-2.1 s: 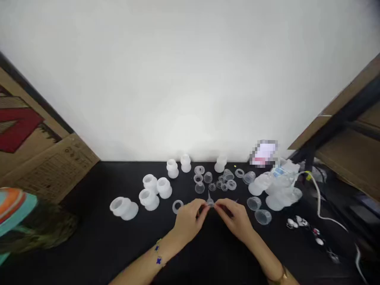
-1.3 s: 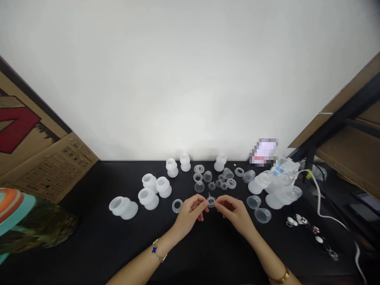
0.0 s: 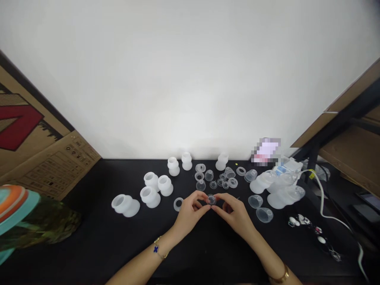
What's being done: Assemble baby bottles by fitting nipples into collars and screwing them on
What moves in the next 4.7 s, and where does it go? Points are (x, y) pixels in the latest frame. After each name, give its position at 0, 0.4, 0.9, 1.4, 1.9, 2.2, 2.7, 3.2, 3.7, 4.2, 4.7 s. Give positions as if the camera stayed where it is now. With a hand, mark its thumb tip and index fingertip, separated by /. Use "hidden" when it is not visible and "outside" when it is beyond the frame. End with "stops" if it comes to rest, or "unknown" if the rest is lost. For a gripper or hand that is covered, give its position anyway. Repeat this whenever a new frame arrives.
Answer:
clear silicone nipple: (212, 199) (212, 198) (213, 198) (212, 198) (213, 197) (214, 197) (215, 195) (216, 194) (218, 196) stops
translucent collar ring: (179, 204) (179, 204) (181, 201) (182, 197) (200, 199) (199, 199) (203, 197) (202, 195) stops
left hand: (211, 206)/(208, 201) (209, 204)/(206, 195) (195, 197)/(192, 185) (198, 203)/(198, 190) (201, 204)/(200, 192) (199, 203)/(198, 197) (205, 203)/(204, 195) (206, 201)/(202, 189) (205, 197)/(203, 193) (203, 192)/(204, 195) (207, 198)/(203, 191)
right hand: (213, 206)/(212, 198) (215, 203)/(214, 198) (215, 202)/(215, 197) (215, 202)/(215, 197) (216, 201)/(216, 196) (217, 202)/(216, 196) (218, 199)/(218, 194) (219, 199)/(219, 194) (221, 198)/(221, 200) stops

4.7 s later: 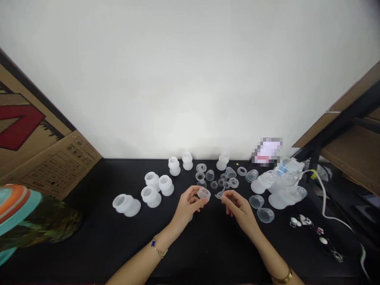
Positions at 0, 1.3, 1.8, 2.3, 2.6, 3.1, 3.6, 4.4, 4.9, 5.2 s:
clear silicone nipple: (221, 195) (223, 195) (222, 197) (225, 201) (222, 200) (223, 197) (225, 193) (225, 192) (214, 203) (215, 205)
translucent collar ring: (204, 194) (204, 192) (203, 191) (207, 196) (204, 192) (206, 193) (206, 199) (209, 201) stops
left hand: (208, 198)/(204, 191) (205, 193)/(205, 192) (204, 191)/(206, 189) (211, 201)/(207, 191) (204, 191)/(207, 186) (204, 192)/(208, 187) (206, 194)/(208, 192) (212, 209)/(210, 194) stops
right hand: (223, 196)/(222, 200) (227, 192)/(224, 204) (227, 192)/(227, 208) (228, 195)/(229, 212) (225, 195)/(227, 211) (226, 194)/(222, 205) (229, 192)/(224, 201) (228, 193)/(229, 190) (220, 201)/(216, 198) (222, 197)/(219, 194)

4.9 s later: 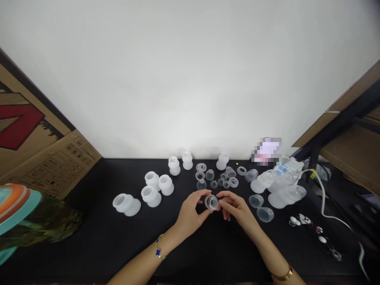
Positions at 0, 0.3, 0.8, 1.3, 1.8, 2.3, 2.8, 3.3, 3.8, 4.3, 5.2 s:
clear silicone nipple: (214, 203) (215, 204) (209, 195) (213, 203) (215, 202) (211, 199) (209, 195) (214, 201) (217, 194) (215, 197) (218, 200)
translucent collar ring: (211, 202) (211, 203) (209, 198) (211, 202) (213, 202) (211, 199) (209, 195) (214, 201) (216, 193) (214, 197) (218, 200)
left hand: (212, 209)/(211, 194) (213, 209)/(211, 195) (211, 203)/(208, 190) (211, 208)/(213, 195) (211, 208)/(214, 202) (211, 204)/(208, 194) (208, 202)/(205, 189) (211, 207)/(212, 200) (208, 204)/(205, 186) (209, 204)/(208, 190) (210, 205)/(209, 191)
right hand: (220, 200)/(216, 197) (222, 196)/(219, 194) (222, 196)/(218, 194) (219, 201)/(218, 196) (222, 198)/(220, 195) (224, 193)/(220, 192) (219, 199)/(216, 195) (215, 206)/(211, 200) (220, 198)/(216, 196) stops

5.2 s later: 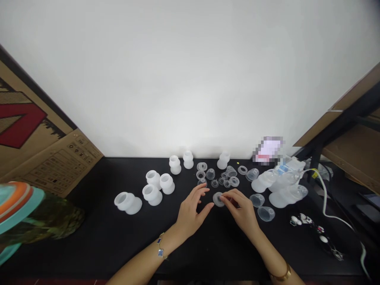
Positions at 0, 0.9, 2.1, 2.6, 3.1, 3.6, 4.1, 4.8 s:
clear silicone nipple: (219, 199) (220, 198) (216, 206) (215, 205) (216, 206) (216, 207) (217, 207) (213, 196)
translucent collar ring: (218, 199) (219, 198) (215, 206) (214, 205) (214, 206) (215, 207) (216, 207) (212, 201)
left hand: (210, 204)/(210, 190) (211, 204)/(211, 193) (217, 214)/(216, 198) (216, 212)/(215, 197) (217, 213)/(215, 199) (218, 217)/(216, 201) (218, 216)/(217, 201) (211, 198)/(210, 197)
right hand: (222, 197)/(220, 199) (224, 196)/(220, 197) (220, 203)/(215, 202) (220, 202)/(216, 201) (221, 201)/(217, 201) (222, 201)/(219, 201) (223, 201)/(220, 202) (230, 192)/(228, 195)

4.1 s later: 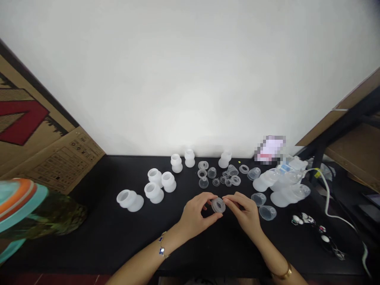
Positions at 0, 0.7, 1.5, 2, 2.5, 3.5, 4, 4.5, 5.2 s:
clear silicone nipple: (219, 205) (215, 194) (215, 198) stops
left hand: (220, 215)/(219, 199) (213, 196)/(212, 196) (214, 198)/(211, 198) (215, 204)/(215, 197) (215, 204)/(215, 197) (216, 206)/(214, 201) stops
right hand: (225, 199)/(222, 200) (232, 191)/(230, 194) (217, 202)/(214, 200) (219, 199)/(215, 196) (218, 201)/(214, 199) (217, 204)/(211, 201) (218, 203)/(216, 208) (219, 202)/(218, 209) (217, 202)/(213, 205)

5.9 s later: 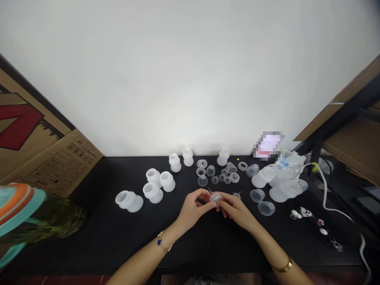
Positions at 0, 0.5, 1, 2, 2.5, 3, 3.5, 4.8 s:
left hand: (217, 203)/(213, 199) (217, 203)/(213, 200) (212, 202)/(216, 200) (213, 207)/(220, 200) (214, 208)/(221, 198) (212, 201)/(214, 193) (211, 201)/(214, 196) (210, 200)/(212, 196)
right hand: (216, 198)/(209, 197) (216, 201)/(216, 208) (218, 200)/(221, 208) (219, 198)/(221, 205) (215, 198)/(215, 204) (216, 197)/(216, 205) (214, 199)/(212, 198) (215, 201)/(212, 192)

